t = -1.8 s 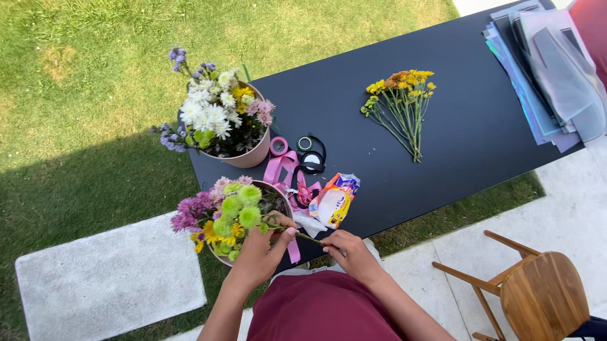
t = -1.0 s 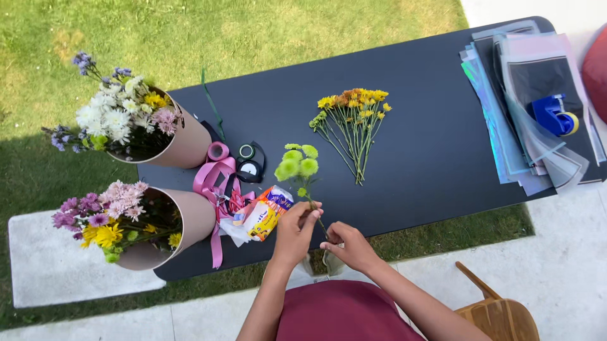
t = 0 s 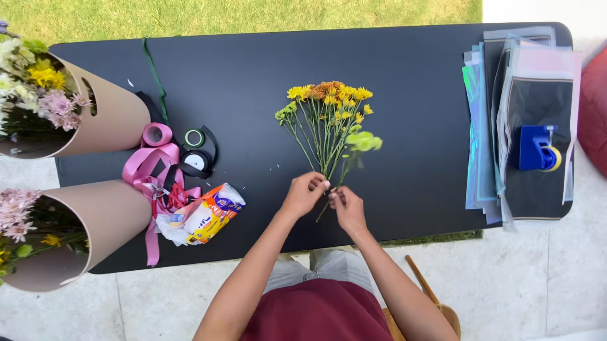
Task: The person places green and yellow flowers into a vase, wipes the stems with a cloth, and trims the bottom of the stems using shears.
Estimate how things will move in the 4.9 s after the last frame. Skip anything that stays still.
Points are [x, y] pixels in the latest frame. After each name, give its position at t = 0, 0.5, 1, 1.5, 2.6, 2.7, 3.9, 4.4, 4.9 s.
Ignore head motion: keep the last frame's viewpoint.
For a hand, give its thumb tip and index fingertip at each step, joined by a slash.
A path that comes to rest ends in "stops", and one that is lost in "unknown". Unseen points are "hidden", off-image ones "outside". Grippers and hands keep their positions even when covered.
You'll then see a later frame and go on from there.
green button chrysanthemum stem: [353, 157] [359, 125] [361, 120] [363, 121] [365, 129] stops
green button chrysanthemum stem: [4, 275] [4, 275] [4, 275] [4, 275] [4, 275] [4, 275] [18, 263] outside outside
left hand: [326, 184]/[324, 181] [326, 154]/[313, 145] [329, 155]/[322, 141] [320, 157]/[318, 154] [213, 262]/[219, 254] [172, 279]/[179, 271] outside [6, 274]/[4, 280] outside
right hand: [335, 195]/[331, 194] [341, 163]/[343, 161] [334, 161]/[337, 164] [334, 160]/[345, 159] [258, 216]/[277, 202] [227, 228]/[245, 213] [42, 268]/[43, 254] outside outside

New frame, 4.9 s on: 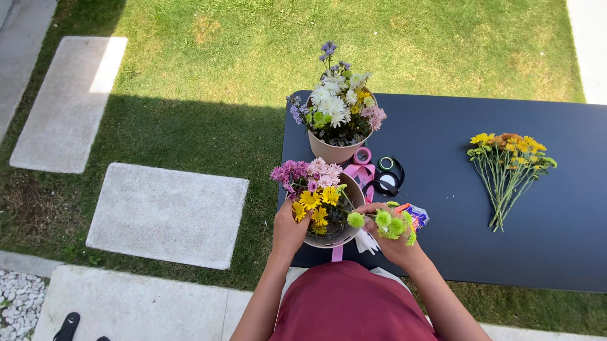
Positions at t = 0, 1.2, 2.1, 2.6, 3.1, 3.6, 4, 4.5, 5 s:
green button chrysanthemum stem: [387, 224] [361, 207] [369, 206] [354, 199] [306, 209] [301, 222] [286, 213] [281, 201] [268, 191]
green chrysanthemum stem with three blooms: hidden [322, 208] [323, 209] [312, 191] stops
white wiping cloth: [366, 241] [366, 241] [366, 241] [366, 241] [364, 241] [362, 242] [385, 225] [348, 227] [357, 230]
left hand: [310, 209]/[299, 201] [333, 215]/[331, 208] [326, 214]/[325, 204] [323, 219]/[285, 191] [331, 219]/[334, 219] [324, 214]/[328, 219] [318, 216]/[319, 214] [318, 208]/[318, 205] [301, 196]/[301, 194]
right hand: [361, 220]/[357, 212] [349, 219]/[352, 205] [354, 209]/[352, 206] [352, 212]/[355, 207] [337, 211]/[340, 203] [361, 237]/[363, 233] [394, 218]/[398, 224] [356, 219]/[348, 203] [360, 218]/[354, 209]

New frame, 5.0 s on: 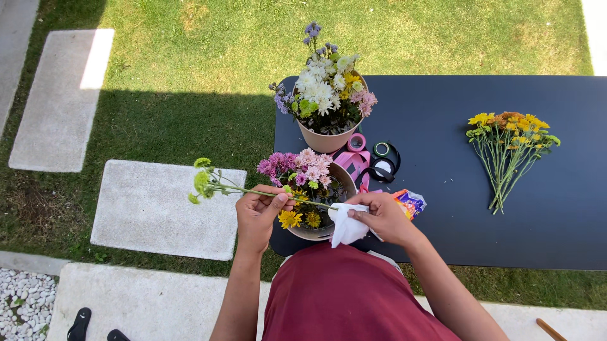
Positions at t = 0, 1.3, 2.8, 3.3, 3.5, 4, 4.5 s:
green button chrysanthemum stem: [249, 191] [243, 188] [239, 195] [233, 210] [235, 204] [240, 196] [264, 196]
white wiping cloth: [347, 224] [364, 215] [356, 235] [345, 243] stops
red-handled metal shears: [365, 196] [365, 196] [365, 196] [361, 194] [360, 191] [360, 189] [384, 193]
left hand: [285, 194]/[285, 192] [273, 191]/[273, 193] [270, 194]/[269, 197] [267, 207]/[265, 211] [267, 203]/[266, 206] [276, 197]/[274, 200] [298, 202]/[296, 206]
right hand: [348, 213]/[342, 204] [366, 203]/[366, 199] [360, 221]/[363, 206] [356, 196]/[362, 194] [357, 198]/[360, 193] [362, 192]/[362, 191] [391, 193]/[390, 193]

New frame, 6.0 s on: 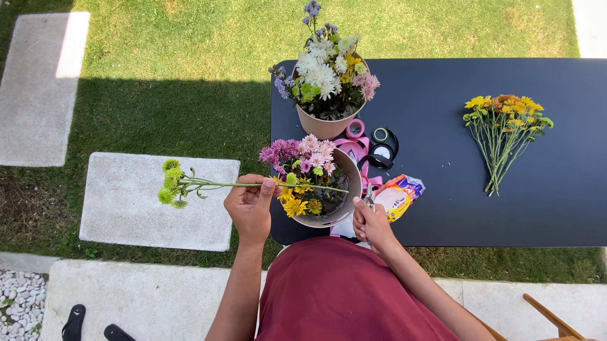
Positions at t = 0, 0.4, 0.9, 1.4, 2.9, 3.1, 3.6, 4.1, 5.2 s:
green button chrysanthemum stem: [232, 185] [226, 189] [240, 195] [240, 200] [237, 206] [235, 208] [239, 211] [240, 215] [241, 209]
red-handled metal shears: [368, 202] [341, 209] [344, 207] [340, 208] [335, 206] [334, 207] [333, 209] [334, 209] [363, 211]
left hand: [270, 179]/[269, 182] [265, 183]/[264, 187] [287, 188]/[284, 191] [285, 191]/[282, 193] [284, 196]/[281, 198] [282, 197]/[279, 199] [287, 201]/[284, 203] stops
right hand: [354, 198]/[361, 222] [328, 210]/[326, 222] [333, 207]/[330, 218] [326, 209]/[326, 219] [323, 207]/[321, 219] [323, 208]/[320, 218] [323, 207]/[320, 221] [316, 209]/[326, 227] [344, 208]/[360, 207]

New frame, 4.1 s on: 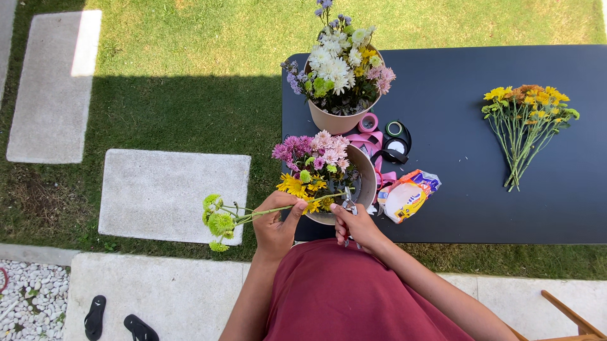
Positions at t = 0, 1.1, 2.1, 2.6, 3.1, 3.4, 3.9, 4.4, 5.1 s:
green button chrysanthemum stem: [254, 214] [251, 210] [459, 191] [549, 202] outside [579, 140] [555, 138] [545, 131] [555, 138]
red-handled metal shears: [348, 207] [376, 207] [370, 205] stops
left hand: [304, 201]/[301, 205] [301, 201]/[298, 203] [499, 220]/[490, 222] [482, 244]/[486, 243] [517, 225]/[518, 228] [510, 195]/[504, 193] [544, 164]/[518, 150] [544, 167]/[519, 152] [499, 201]/[487, 194]
right hand: [329, 206]/[339, 224] [356, 203]/[372, 203] [472, 239]/[471, 237] [493, 237]/[490, 233] [587, 185]/[583, 184] [566, 168]/[566, 170] [547, 168]/[553, 155] [546, 167]/[543, 153] [544, 185]/[552, 171]

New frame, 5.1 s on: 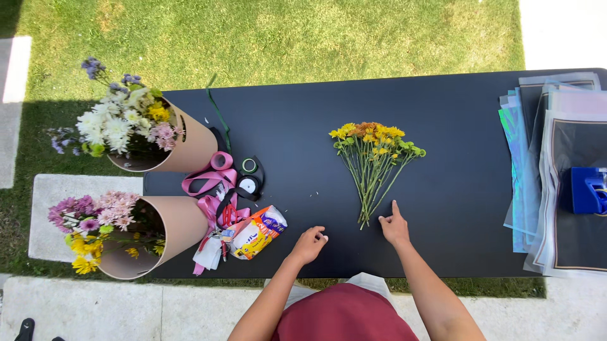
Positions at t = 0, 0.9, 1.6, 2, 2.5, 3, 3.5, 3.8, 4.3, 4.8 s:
green chrysanthemum stem with three blooms: [89, 234] [89, 234] [99, 240] [62, 267] [57, 251] [24, 275] [31, 271] outside outside outside
left hand: [324, 238]/[323, 229] [101, 280]/[107, 283] [55, 288]/[62, 285] [61, 273]/[61, 268] [45, 289]/[42, 285] [57, 278]/[54, 271] [68, 268]/[76, 261] [41, 276]/[46, 271] [30, 270]/[37, 265] [34, 268]/[38, 265]
right hand: [380, 219]/[394, 204] [172, 265]/[172, 255] [118, 256]/[125, 252] [85, 265]/[89, 263] [82, 265]/[88, 263] [76, 280]/[74, 278] [184, 253]/[189, 249] [195, 256]/[208, 266] [213, 250]/[215, 257] [214, 251]/[218, 257]

